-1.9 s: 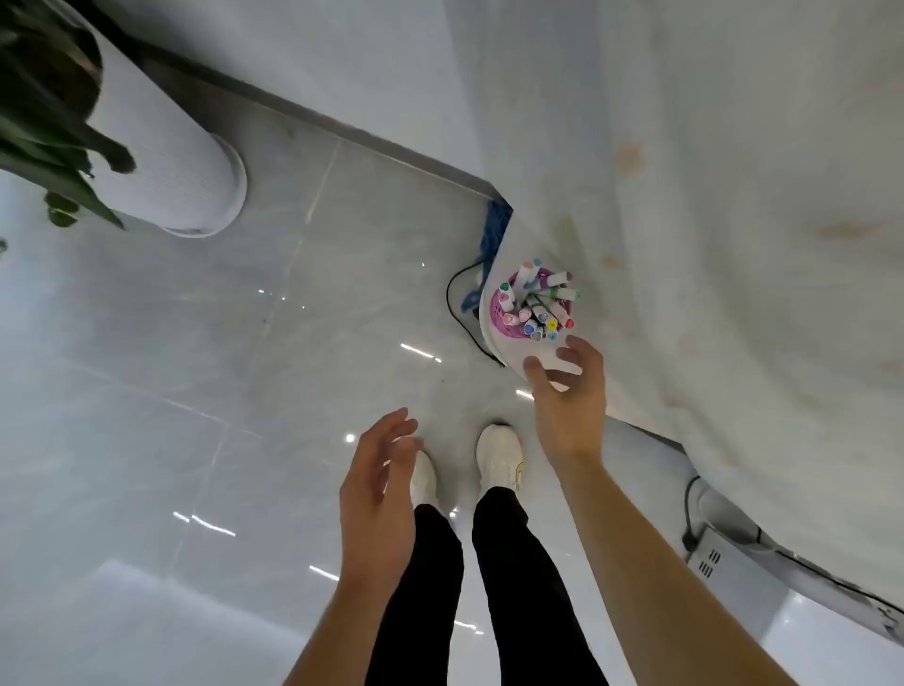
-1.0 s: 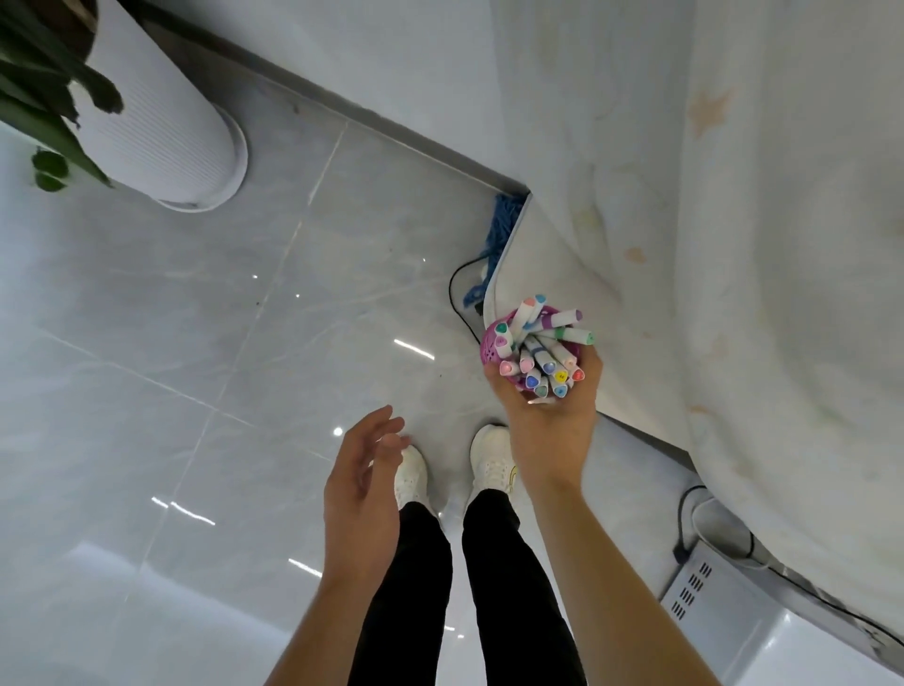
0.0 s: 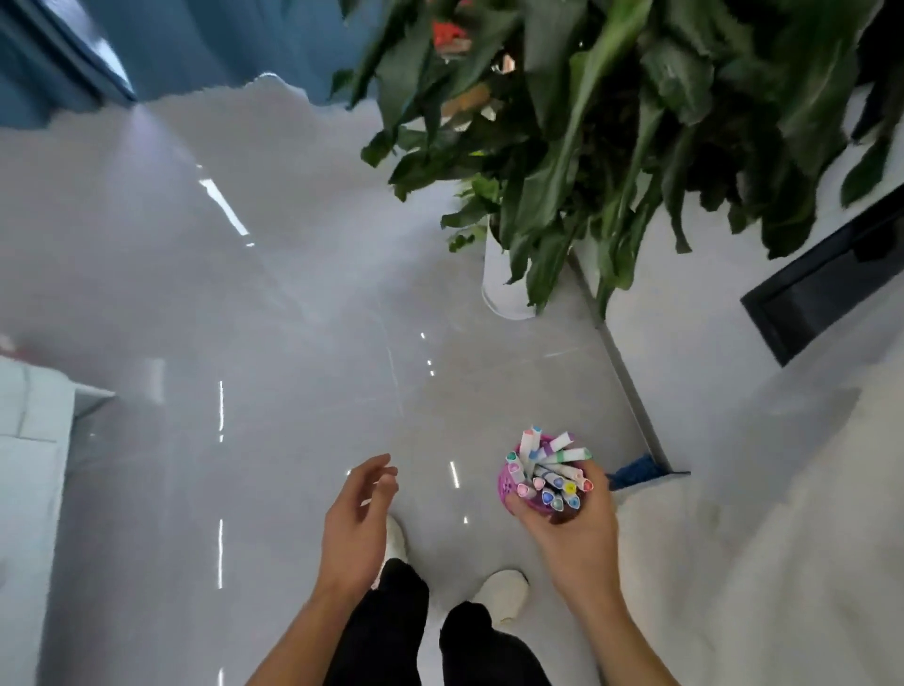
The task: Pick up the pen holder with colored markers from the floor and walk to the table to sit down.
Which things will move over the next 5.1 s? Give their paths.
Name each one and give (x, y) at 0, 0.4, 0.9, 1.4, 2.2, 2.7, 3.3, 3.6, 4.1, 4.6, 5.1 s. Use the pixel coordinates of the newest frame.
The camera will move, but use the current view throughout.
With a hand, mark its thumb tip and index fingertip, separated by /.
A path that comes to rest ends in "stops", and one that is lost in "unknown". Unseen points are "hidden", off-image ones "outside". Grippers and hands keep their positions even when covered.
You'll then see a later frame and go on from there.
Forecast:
purple pen holder: (538, 481) (361, 421) (243, 339) (187, 199) outside outside outside outside outside outside outside
bunch of colored markers: (549, 470) (364, 403) (242, 319) (178, 178) outside outside outside outside outside outside outside
left hand: (389, 476)/(398, 458) (206, 466)/(211, 447) (106, 409)/(110, 393) (66, 292)/(65, 283) outside outside outside outside outside outside outside
right hand: (507, 500)/(557, 456) (336, 446)/(384, 385) (224, 366)/(263, 312) (175, 221)/(199, 180) outside/(6, 99) outside outside outside outside outside outside

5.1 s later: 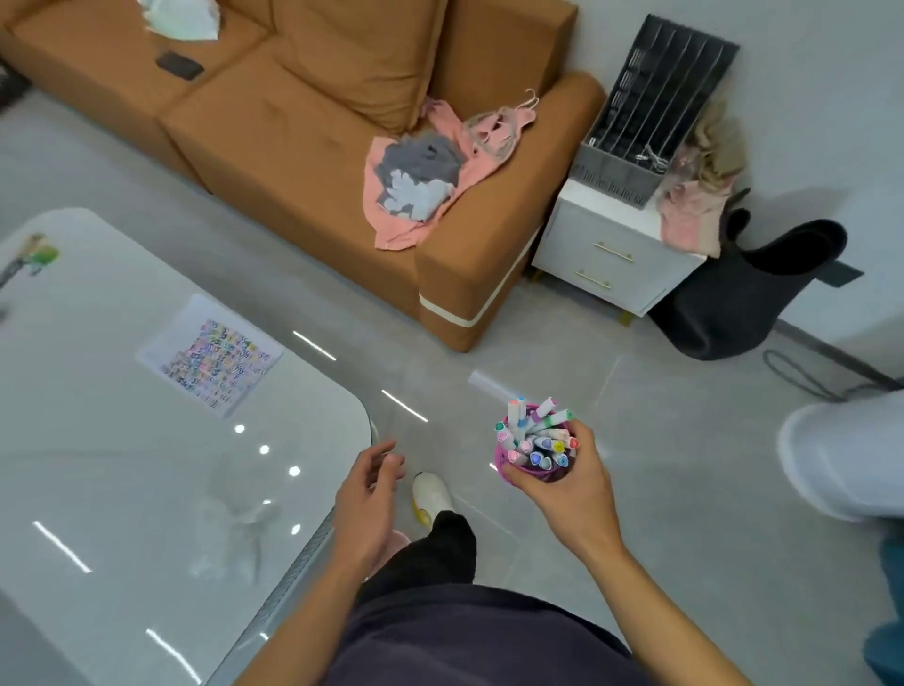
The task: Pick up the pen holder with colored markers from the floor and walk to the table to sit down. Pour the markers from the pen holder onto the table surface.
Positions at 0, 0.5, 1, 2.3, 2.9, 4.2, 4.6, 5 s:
purple pen holder: (533, 450) (436, 293) (364, 182) (109, 193) (148, 233) (269, 366) (274, 372) (280, 376)
bunch of colored markers: (538, 434) (435, 278) (357, 175) (97, 199) (143, 244) (260, 377) (260, 377) (265, 387)
left hand: (394, 454)/(400, 442) (318, 350)/(323, 339) (280, 278)/(287, 268) (134, 263)/(123, 264) (226, 265)/(209, 278) (298, 377)/(292, 394) (269, 361)/(265, 384) (267, 366)/(266, 387)
right hand: (501, 472)/(545, 422) (409, 316)/(438, 267) (353, 207)/(356, 167) (130, 207)/(83, 203) (172, 235)/(128, 253) (286, 368)/(249, 382) (284, 363)/(233, 391) (281, 380)/(253, 400)

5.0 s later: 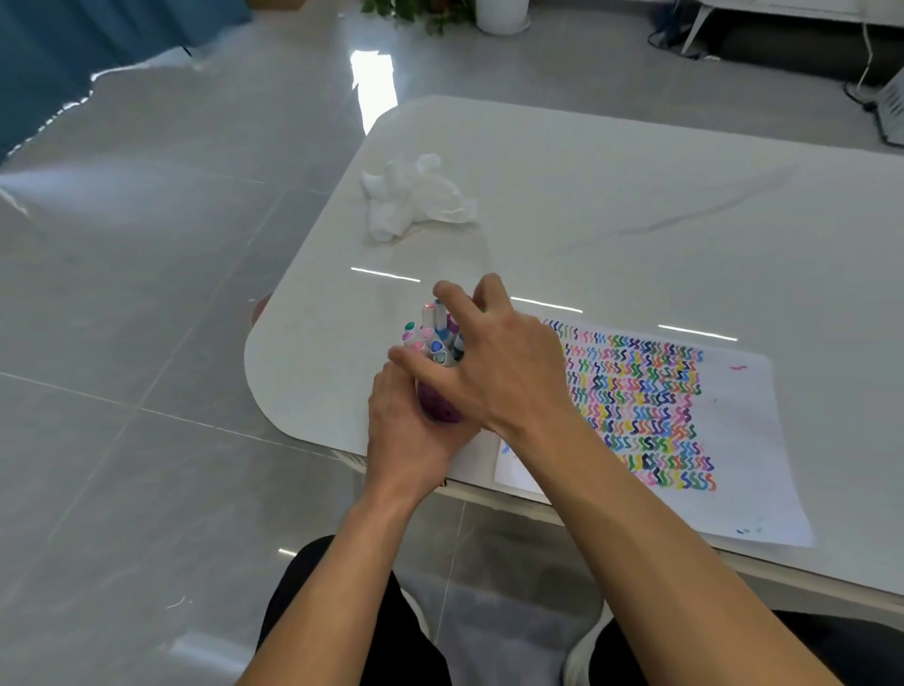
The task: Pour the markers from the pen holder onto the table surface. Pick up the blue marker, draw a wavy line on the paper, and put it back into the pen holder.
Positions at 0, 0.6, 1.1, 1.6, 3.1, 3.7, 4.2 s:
purple pen holder: (439, 389) (438, 387) (441, 381) (444, 367) (433, 325) stops
bunch of colored markers: (435, 337) (435, 324) (448, 326) (491, 309) (533, 338) (537, 341) (550, 328)
white marker with light blue band: hidden hidden hidden hidden hidden (554, 393) (600, 422)
white marker with green band: hidden hidden hidden hidden (528, 377) (522, 397) (522, 397)
left hand: (487, 407)/(442, 347) (481, 396)/(446, 349) (487, 407)/(435, 345) (476, 400)/(421, 340) (468, 359)/(403, 306) (480, 366)/(392, 311) (502, 406)/(459, 364)
right hand: (392, 346)/(439, 299) (415, 313)/(436, 294) (432, 303)/(443, 290) (533, 238)/(534, 241) (584, 302)/(582, 304) (590, 322)/(595, 314) (628, 405)/(630, 379)

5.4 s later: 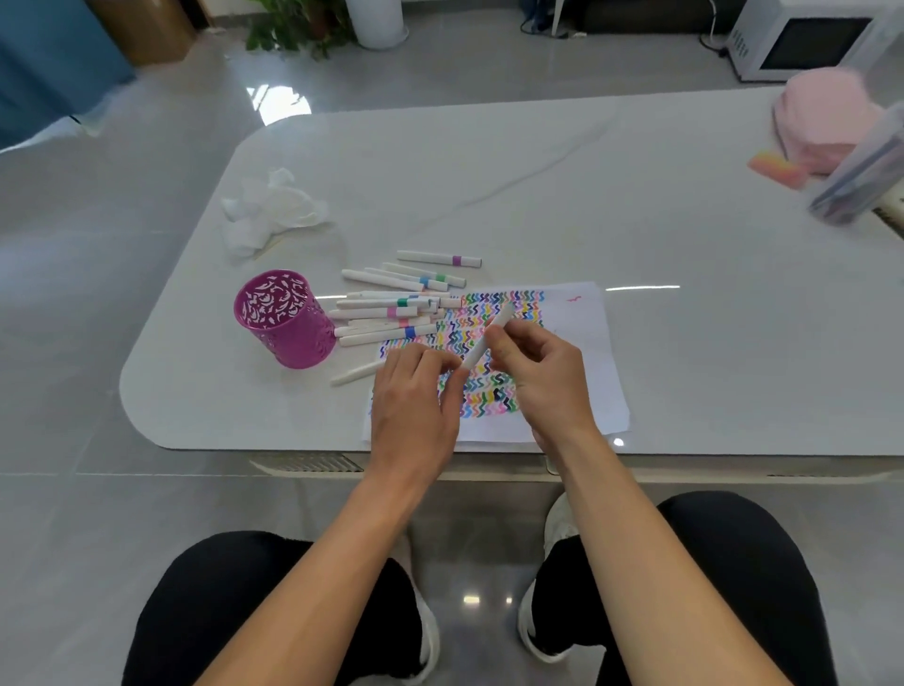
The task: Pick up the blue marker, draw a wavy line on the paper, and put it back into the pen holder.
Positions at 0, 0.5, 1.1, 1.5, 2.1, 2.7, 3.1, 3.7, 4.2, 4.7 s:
white marker with light blue band: (486, 338) (496, 341) (551, 349) (571, 346) (565, 334) (573, 332) (584, 310) (569, 286) (592, 297) (584, 304)
left hand: (457, 369)/(453, 367) (488, 376)/(496, 377) (525, 337)/(531, 340) (533, 335)/(548, 333) (527, 320)/(548, 325) (526, 315)/(547, 317) (513, 291)/(523, 296) (517, 303)/(524, 285) (510, 315)/(513, 312) (508, 319)/(514, 313)
right hand: (488, 330)/(487, 322) (493, 345)/(494, 344) (529, 350)/(547, 364) (543, 338)/(572, 363) (540, 323)/(573, 350) (540, 315)/(591, 350) (578, 303)/(574, 302) (550, 282)/(555, 276) (564, 286)/(568, 287) (552, 289)/(568, 294)

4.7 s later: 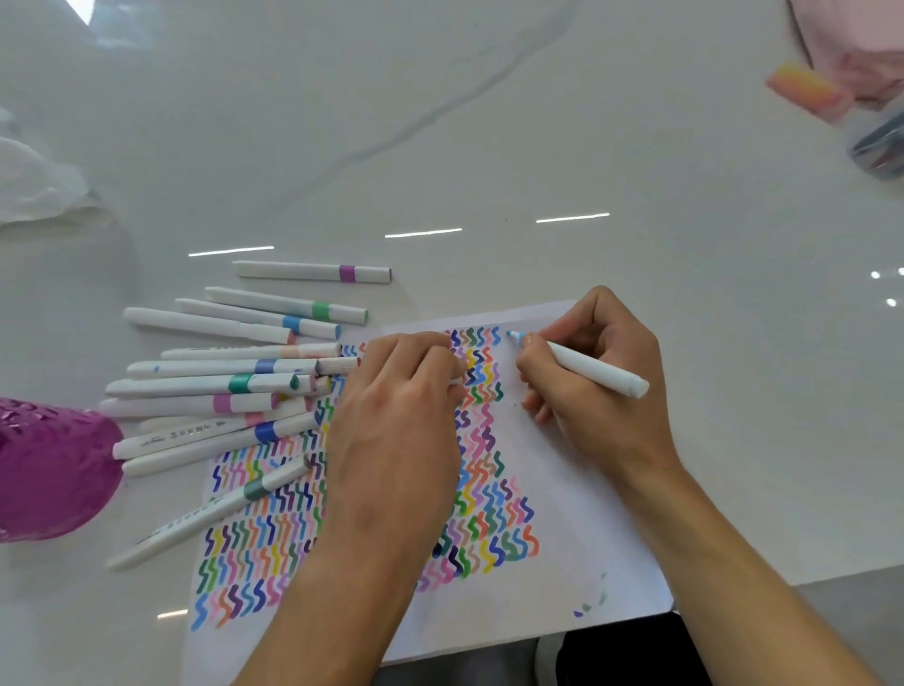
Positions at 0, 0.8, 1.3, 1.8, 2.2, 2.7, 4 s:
white marker with light blue band: (582, 365) (576, 368) (581, 368) (583, 371) (547, 375) (584, 334) (511, 403)
left hand: (450, 385)/(459, 375) (451, 385)/(459, 374) (453, 385)/(457, 369) (453, 385)/(460, 371) (449, 394)/(455, 362) (454, 367)/(469, 346) (419, 454)/(442, 446)
right hand: (522, 336)/(552, 344) (516, 330)/(546, 344) (518, 336)/(552, 351) (519, 343)/(549, 352) (510, 344)/(522, 320) (551, 316)/(544, 288) (469, 424)/(462, 435)

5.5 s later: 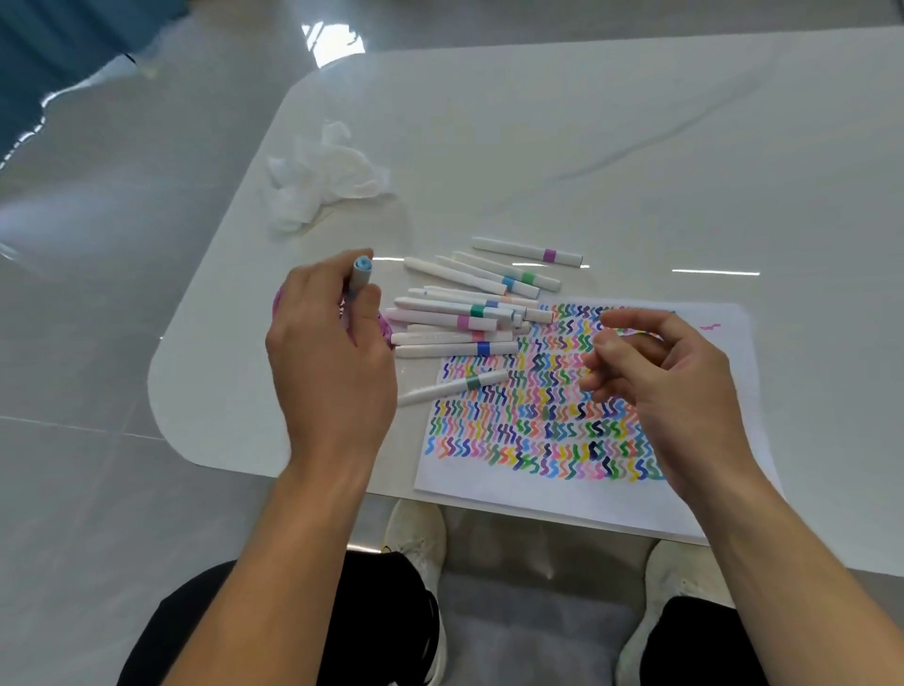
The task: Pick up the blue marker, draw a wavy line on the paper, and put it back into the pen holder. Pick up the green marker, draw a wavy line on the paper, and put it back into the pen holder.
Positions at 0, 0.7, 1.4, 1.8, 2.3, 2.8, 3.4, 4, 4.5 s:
white marker with green band: (452, 388) (452, 388) (494, 381) (634, 340) (708, 344) (717, 384) (718, 367) (749, 324) (777, 327)
left hand: (362, 281)/(365, 252) (474, 318)/(472, 289) (503, 364)/(496, 346) (623, 346)/(638, 329) (699, 344)/(708, 321) (653, 379)/(675, 377) (648, 348)/(666, 350) (659, 341)/(656, 325) (640, 376)/(655, 361)
right hand: (603, 335)/(600, 318) (616, 332)/(614, 320) (652, 342)/(638, 330) (649, 345)/(634, 346) (706, 342)/(688, 345) (678, 377)/(679, 390) (680, 347)/(725, 396) (754, 319)/(720, 305) (734, 306)/(728, 304)

